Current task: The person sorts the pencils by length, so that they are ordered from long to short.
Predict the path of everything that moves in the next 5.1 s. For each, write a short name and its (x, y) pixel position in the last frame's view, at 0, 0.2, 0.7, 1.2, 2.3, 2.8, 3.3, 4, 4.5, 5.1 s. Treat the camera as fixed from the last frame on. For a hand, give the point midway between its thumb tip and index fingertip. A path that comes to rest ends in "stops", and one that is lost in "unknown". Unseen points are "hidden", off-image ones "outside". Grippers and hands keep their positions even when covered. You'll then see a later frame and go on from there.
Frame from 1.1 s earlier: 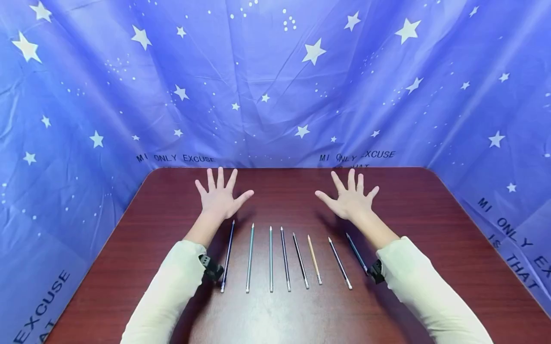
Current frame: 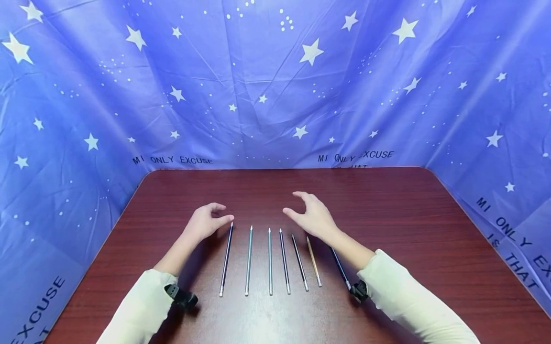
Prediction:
dark blue pencil: (226, 259) (226, 259) (226, 259) (226, 259) (226, 259) (226, 259) (225, 256) (228, 252) (229, 250) (234, 245)
teal pencil: (249, 261) (249, 261) (249, 261) (249, 261) (249, 261) (251, 260) (251, 260) (253, 258) (253, 253) (261, 243)
left hand: (231, 213) (233, 220) (234, 228) (235, 231) (236, 233) (234, 233) (234, 230) (235, 226) (237, 222) (238, 216)
right hand: (292, 202) (283, 210) (260, 230) (248, 238) (248, 240) (248, 241) (250, 240) (251, 243) (251, 236) (260, 227)

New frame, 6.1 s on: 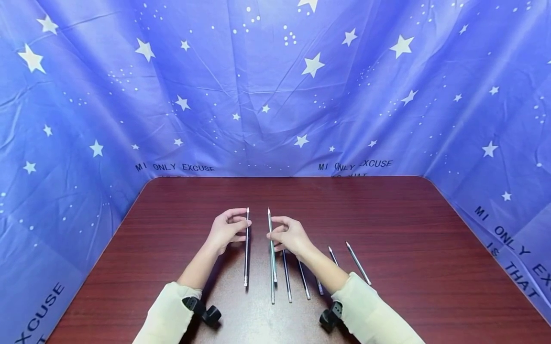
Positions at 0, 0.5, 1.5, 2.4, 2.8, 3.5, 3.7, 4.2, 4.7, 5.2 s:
dark blue pencil: (247, 247) (248, 245) (249, 217) (246, 210) (245, 214) stops
teal pencil: (272, 246) (272, 246) (274, 245) (277, 246) (278, 245) (282, 238) (281, 235) (281, 228) (278, 222) (273, 218)
left hand: (251, 218) (253, 216) (254, 191) (251, 188) (250, 195) (251, 200) stops
right hand: (271, 229) (271, 228) (274, 229) (277, 228) (279, 229) (282, 222) (282, 219) (282, 213) (279, 207) (274, 203)

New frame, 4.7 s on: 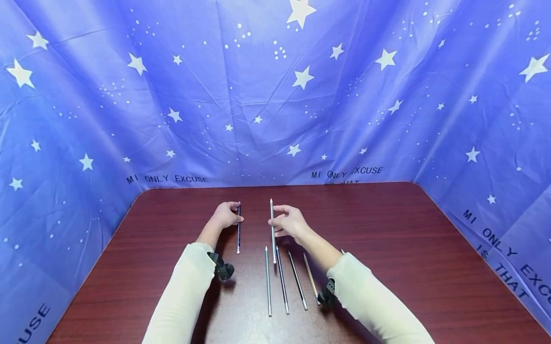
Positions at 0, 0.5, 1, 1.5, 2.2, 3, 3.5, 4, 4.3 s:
teal pencil: (273, 231) (268, 227) (261, 225) (257, 223) (251, 224) stops
right hand: (274, 216) (269, 213) (262, 211) (259, 209) (253, 209) (251, 212) stops

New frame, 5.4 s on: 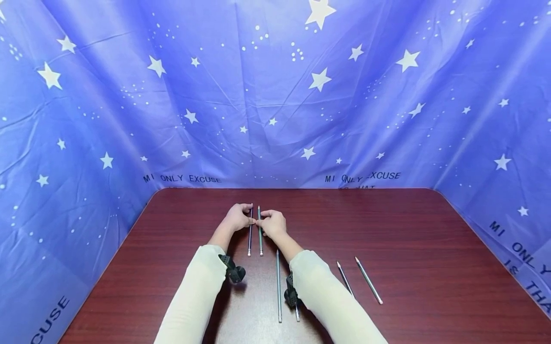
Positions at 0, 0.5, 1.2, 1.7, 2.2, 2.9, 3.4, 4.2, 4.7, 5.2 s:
left hand: (257, 214) (257, 214) (258, 213) (263, 215) (270, 222) (278, 238) (280, 251) (282, 264) stops
right hand: (261, 218) (268, 215) (277, 216) (284, 219) (288, 226) (293, 240) (296, 250) (295, 263) stops

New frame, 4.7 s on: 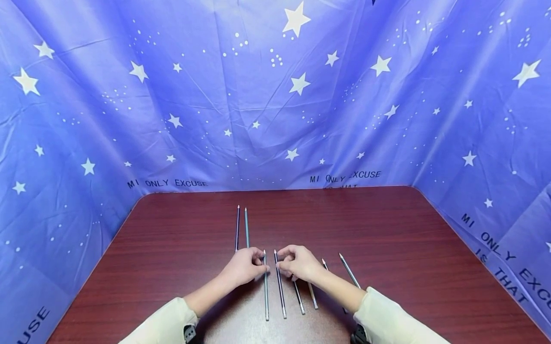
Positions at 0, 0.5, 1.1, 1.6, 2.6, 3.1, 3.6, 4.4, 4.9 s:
teal pencil: (266, 285) (266, 284) (266, 285) (266, 285) (261, 285) (259, 283) (258, 279) (260, 276) (260, 274)
dark blue pencil: (280, 284) (280, 284) (280, 284) (280, 284) (279, 284) (280, 284) (277, 277) (284, 269) (284, 268)
left hand: (270, 264) (270, 263) (271, 263) (271, 265) (267, 263) (267, 263) (265, 259) (262, 254) (263, 252)

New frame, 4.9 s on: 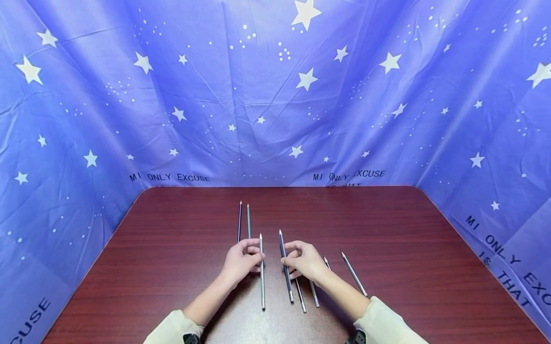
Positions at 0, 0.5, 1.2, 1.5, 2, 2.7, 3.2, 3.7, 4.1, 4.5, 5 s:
teal pencil: (262, 270) (263, 265) (263, 250) (261, 245) (262, 238) (258, 229) (258, 226) (260, 226) stops
left hand: (265, 249) (266, 245) (266, 230) (264, 225) (264, 219) (261, 211) (262, 210) (263, 210) stops

